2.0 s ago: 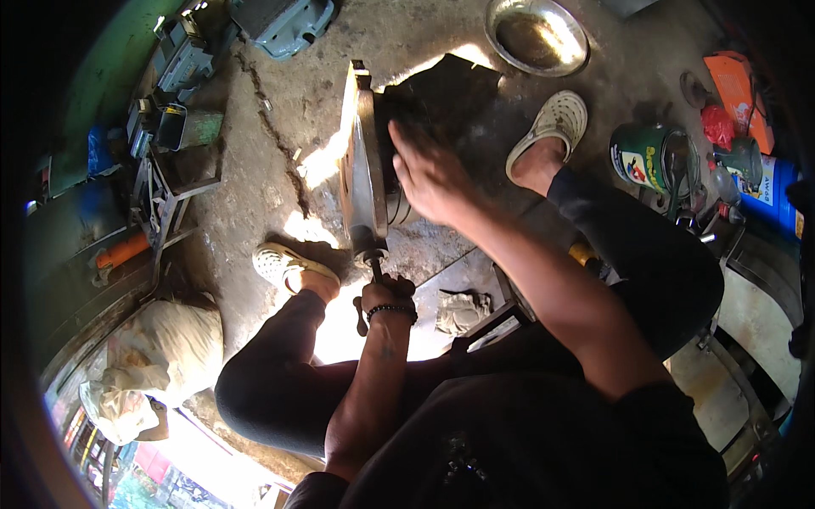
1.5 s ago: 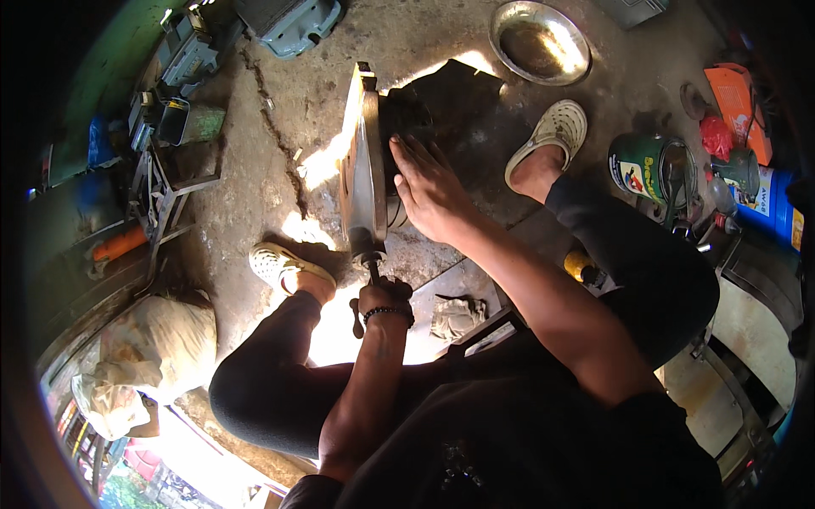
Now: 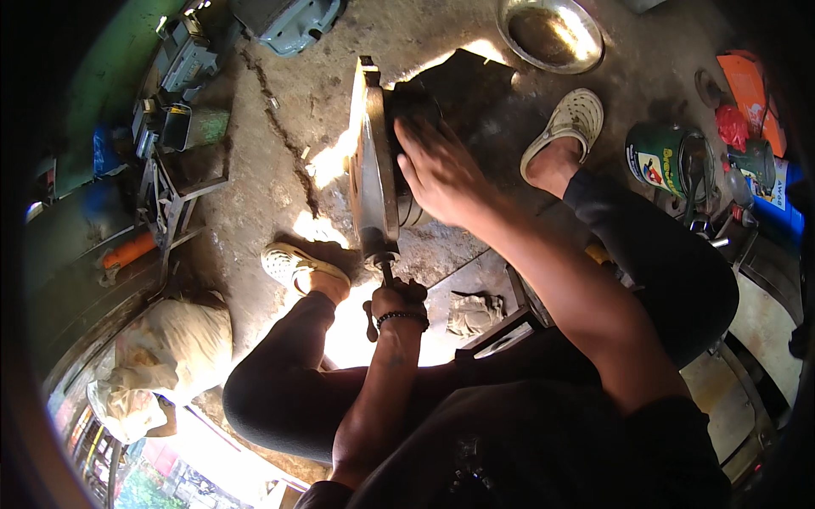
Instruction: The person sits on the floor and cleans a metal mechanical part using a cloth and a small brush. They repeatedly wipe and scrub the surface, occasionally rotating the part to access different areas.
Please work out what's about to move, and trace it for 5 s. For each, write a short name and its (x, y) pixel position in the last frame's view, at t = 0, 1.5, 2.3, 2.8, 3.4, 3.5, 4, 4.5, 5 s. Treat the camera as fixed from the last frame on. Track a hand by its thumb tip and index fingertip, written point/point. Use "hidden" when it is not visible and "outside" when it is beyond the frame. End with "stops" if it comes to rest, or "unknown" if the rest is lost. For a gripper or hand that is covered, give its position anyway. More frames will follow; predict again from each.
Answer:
heavy metal machine part with round base and crank handle: (381, 163) (375, 170) (380, 168) (391, 155) (395, 166) (392, 160) (393, 159) (383, 161) (398, 151)
dark piece of sandpaper: (420, 117) (423, 117) (432, 124) (433, 136) (433, 126) (437, 119) (435, 158) (435, 136) (452, 114)
left hand: (389, 285)/(394, 278) (382, 290)/(375, 293) (389, 282)/(391, 281) (424, 270)/(422, 277) (430, 280)/(422, 279) (430, 281)/(423, 279) (422, 274)/(416, 277) (415, 278)/(411, 280) (419, 272)/(414, 278)
right hand: (403, 156)/(403, 118) (403, 168)/(400, 141) (413, 161)/(410, 131) (431, 171)/(429, 138) (433, 159)/(434, 128) (432, 143)/(432, 115) (426, 193)/(430, 155) (424, 163)/(429, 130) (434, 134)/(439, 111)

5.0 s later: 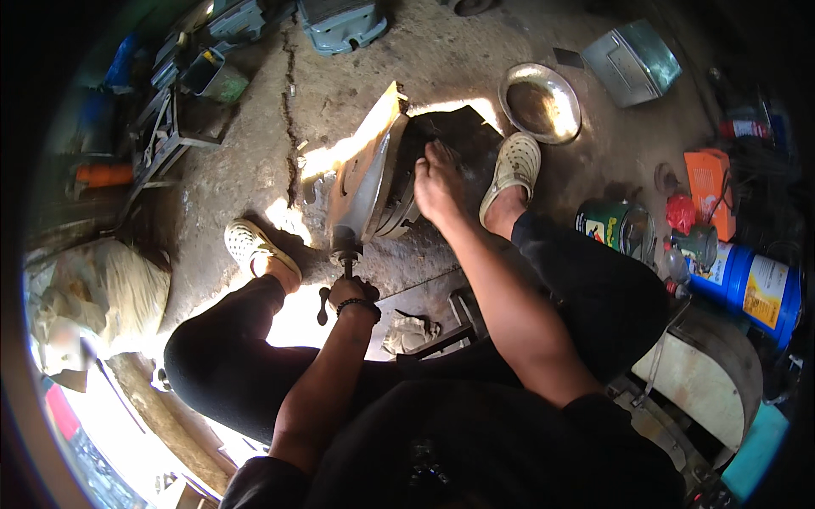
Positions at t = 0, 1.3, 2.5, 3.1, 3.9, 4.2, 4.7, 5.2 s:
dark piece of sandpaper: (441, 148) (421, 150) (423, 138) (423, 140) (428, 147) (427, 144) (434, 142) (419, 140)
left hand: (366, 286)/(360, 292) (350, 283)/(356, 287) (359, 280)/(363, 279) (349, 286)/(353, 282) (371, 291)/(364, 297) (346, 283)/(343, 280) stops
right hand: (422, 159)/(430, 143) (405, 172)/(411, 152) (409, 152)/(415, 139) (405, 154)/(412, 140) (410, 165)/(420, 144) (407, 159)/(419, 140) (414, 150)/(420, 147) (402, 161)/(409, 140)

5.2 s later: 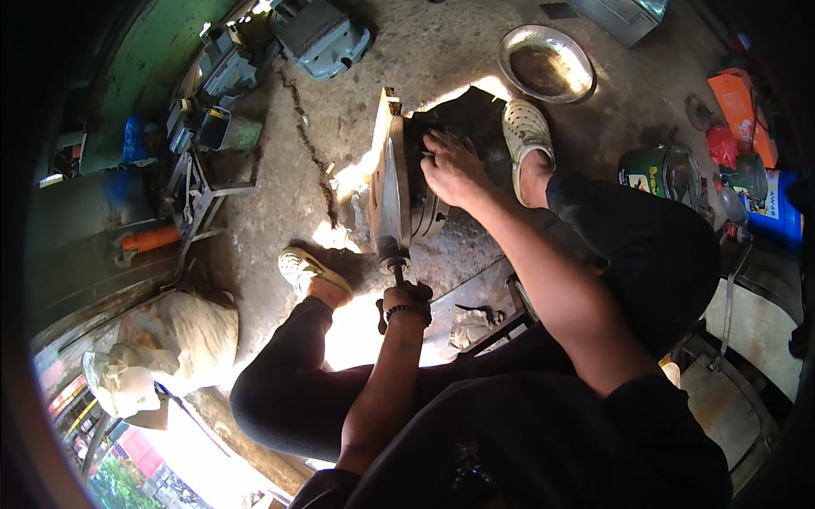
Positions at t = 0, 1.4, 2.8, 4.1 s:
dark piece of sandpaper: (438, 135) (449, 135) (457, 174) (457, 180)
left hand: (402, 286)/(400, 282) (393, 288)/(395, 285) (426, 282)/(417, 288) (404, 282)/(407, 279)
right hand: (427, 159)/(429, 137) (433, 158)/(442, 139) (448, 206)/(444, 175) (447, 216)/(445, 179)

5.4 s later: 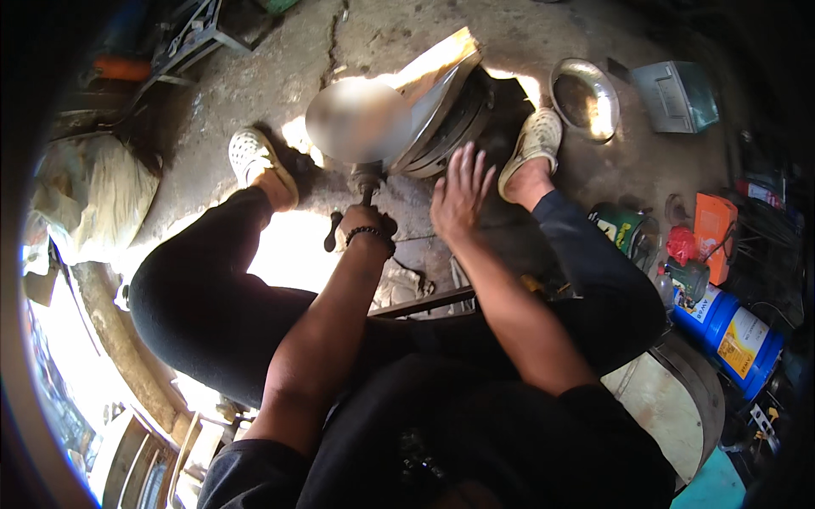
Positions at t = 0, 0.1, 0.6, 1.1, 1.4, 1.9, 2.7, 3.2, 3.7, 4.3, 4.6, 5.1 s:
heavy metal machine part with round base and crank handle: (424, 117) (420, 114) (422, 114) (421, 117) (411, 116) (409, 111) (400, 104) (398, 95) (361, 106) (395, 81) (375, 84) (395, 107)
dark piece of sandpaper: (471, 155) (460, 167) (462, 157) (487, 124) (476, 115) (482, 106) (461, 128) (671, 335) (561, 302) (558, 265) (552, 240) (552, 240)
dark grey cloth rag: hidden hidden hidden hidden hidden hidden hidden (576, 321) (576, 321) (576, 321) (582, 301) (599, 334)
left hand: (387, 217)/(377, 223) (383, 221)/(368, 225) (375, 218)/(374, 226) (372, 209)/(373, 217) (366, 226)/(362, 230) (354, 212)/(361, 210) (364, 196)/(361, 201) (349, 162)/(357, 167) (342, 164)/(353, 169) (343, 180)/(358, 183) (325, 187)/(339, 190) (325, 203)/(332, 201)
right hand: (440, 182)/(456, 151) (431, 196)/(445, 165) (434, 184)/(452, 150) (460, 142)/(480, 116) (453, 139)/(474, 110) (470, 120)/(482, 101) (448, 141)/(458, 122) (675, 364)/(684, 353) (572, 315)/(568, 311) (574, 293)/(574, 299) (534, 295)/(549, 296) (533, 295)/(539, 298)

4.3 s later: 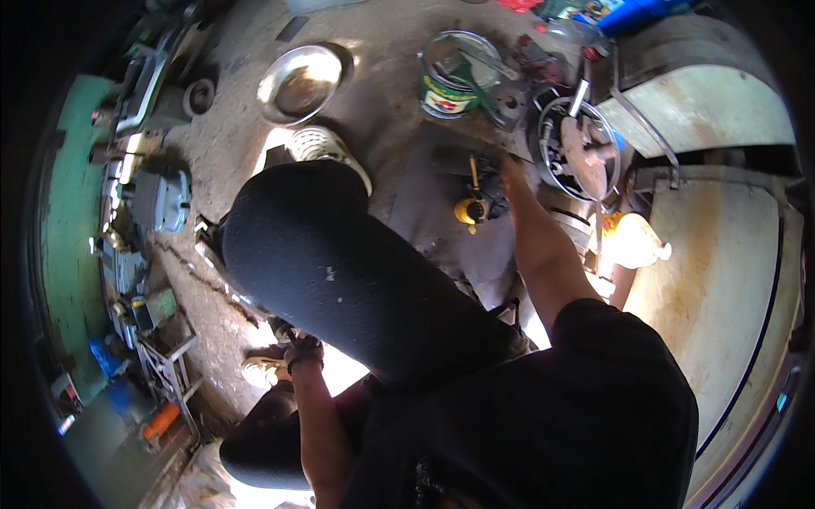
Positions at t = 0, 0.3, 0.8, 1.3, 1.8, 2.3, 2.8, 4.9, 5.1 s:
heavy metal machine part with round base and crank handle: (227, 274) (224, 291) (246, 280) (236, 283) (239, 279) (252, 264) (246, 274) (256, 266) (251, 263)
dark piece of sandpaper: (458, 159) (427, 158) (427, 158) (427, 158) hidden hidden hidden hidden hidden
dark grey cloth rag: (489, 193) (465, 179) (499, 184) (546, 192) (527, 252) (547, 280) (270, 49) (253, 329) (247, 258)
left hand: (288, 337)/(293, 328) (286, 353)/(289, 347) (297, 359)/(297, 354) (283, 349)/(284, 346) (289, 348)/(290, 348) (292, 341)/(292, 337) (298, 346)/(298, 341) (316, 345)/(319, 346) (300, 343)/(297, 343)
right hand: (494, 155)/(507, 153) (476, 202)/(487, 183) (476, 201)/(486, 193) (569, 151)/(573, 152) (556, 246)/(560, 238) (566, 251)/(567, 239) outside (318, 269)/(302, 272) (295, 212)/(289, 213)

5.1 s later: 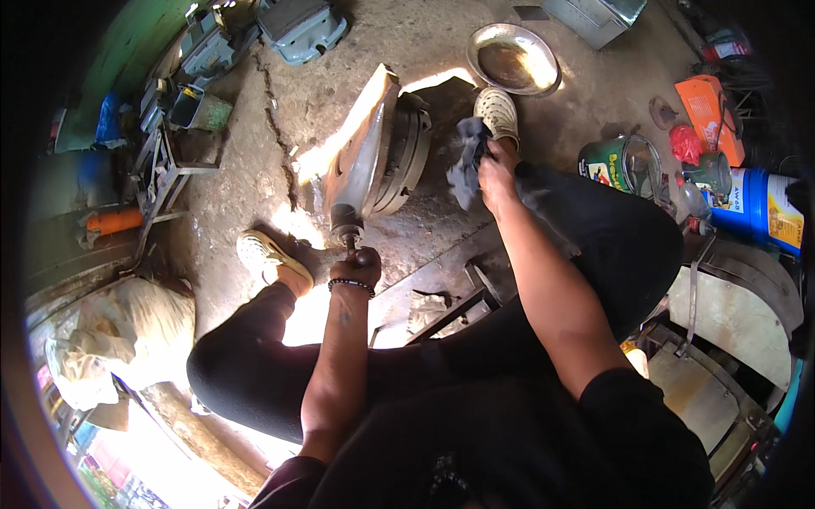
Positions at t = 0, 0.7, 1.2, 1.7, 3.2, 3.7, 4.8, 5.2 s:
heavy metal machine part with round base and crank handle: (377, 150) (368, 151) (356, 149) (365, 154) (368, 150) stops
dark grey cloth rag: (467, 159) (424, 146) (405, 139) (414, 129) (419, 118) (425, 212) (411, 164) (435, 201)
left hand: (352, 253)/(351, 251) (328, 240)/(339, 231) (319, 238)/(329, 236) (380, 253)/(381, 249) (382, 257)/(378, 255) (388, 253)/(389, 253) (378, 252)/(379, 251) (377, 255)/(375, 255)
right hand: (464, 154)/(458, 148) (439, 146)/(442, 127) (417, 133)/(414, 111) (427, 121)/(418, 102) (423, 95)/(427, 83) (435, 218)/(417, 207) (417, 166)/(412, 136) (435, 183)/(440, 169)

